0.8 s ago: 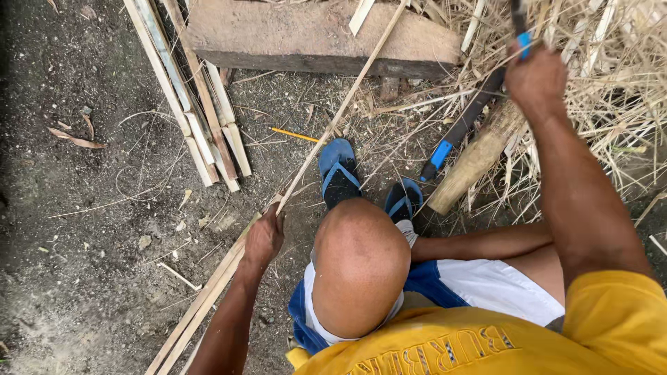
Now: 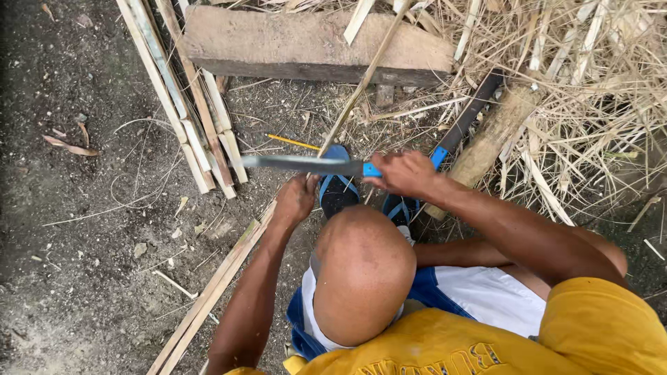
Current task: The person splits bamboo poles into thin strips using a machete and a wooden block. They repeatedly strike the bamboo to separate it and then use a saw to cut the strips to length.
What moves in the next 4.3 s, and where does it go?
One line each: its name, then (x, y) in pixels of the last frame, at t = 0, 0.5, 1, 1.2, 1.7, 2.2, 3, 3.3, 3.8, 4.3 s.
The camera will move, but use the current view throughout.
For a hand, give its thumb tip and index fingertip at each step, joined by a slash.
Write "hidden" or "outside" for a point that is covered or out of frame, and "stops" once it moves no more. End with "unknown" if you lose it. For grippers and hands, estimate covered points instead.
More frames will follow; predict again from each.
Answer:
machete with blue handle: (333, 167) (347, 142) (455, 34) (413, 60) (431, 89) (436, 77) (441, 62) (339, 157) (496, 33) (388, 99)
long thin bamboo strip: (307, 175) (297, 187) (271, 194) (271, 194) (140, 94) (306, 116) (295, 201) (310, 181) (301, 199) (304, 192)
left hand: (311, 177)/(308, 180) (303, 185)/(299, 180) (310, 185)/(307, 174) (320, 140)/(328, 137) (198, 71)/(188, 60) (304, 124)/(312, 128) (307, 198)/(305, 200) (318, 173)/(313, 176) (291, 219)/(282, 218) (307, 195)/(299, 195)
right hand: (377, 171)/(388, 152) (386, 163)/(403, 146) (458, 70)/(473, 79) (425, 91)/(441, 96) (431, 117)/(427, 128) (437, 124)/(440, 120) (449, 97)/(465, 100) (388, 165)/(407, 153) (475, 72)/(493, 77) (420, 127)/(445, 115)

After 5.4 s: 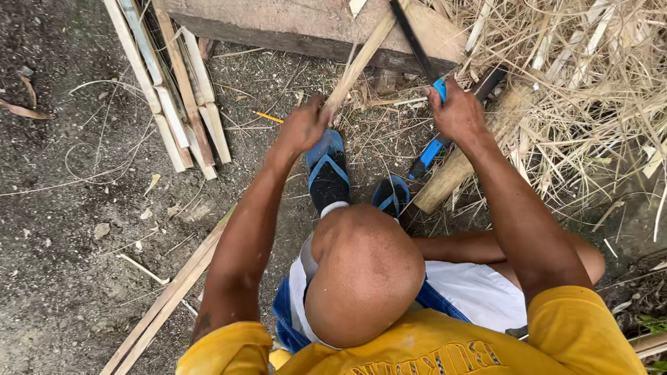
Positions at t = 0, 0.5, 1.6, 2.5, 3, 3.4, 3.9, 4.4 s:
machete with blue handle: (420, 54) (381, 72) (398, 69) (486, 22) (339, 135) (451, 44) (347, 135) (321, 145)
long thin bamboo strip: (302, 141) (300, 159) (270, 193) (272, 196) (280, 195) (283, 182) (292, 172) (322, 155)
left hand: (331, 110)/(324, 100) (314, 150)/(312, 146) (272, 196)/(266, 201) (273, 203)/(268, 194) (288, 178)/(287, 173) (306, 182)/(293, 154) (302, 163)/(298, 150) (316, 163)/(319, 178)
right hand: (428, 89)/(443, 93) (401, 116)/(423, 107) (424, 107)/(446, 99) (461, 57)/(480, 68) (377, 158)/(394, 149) (454, 81)/(472, 79) (397, 142)/(414, 134) (373, 138)/(391, 130)

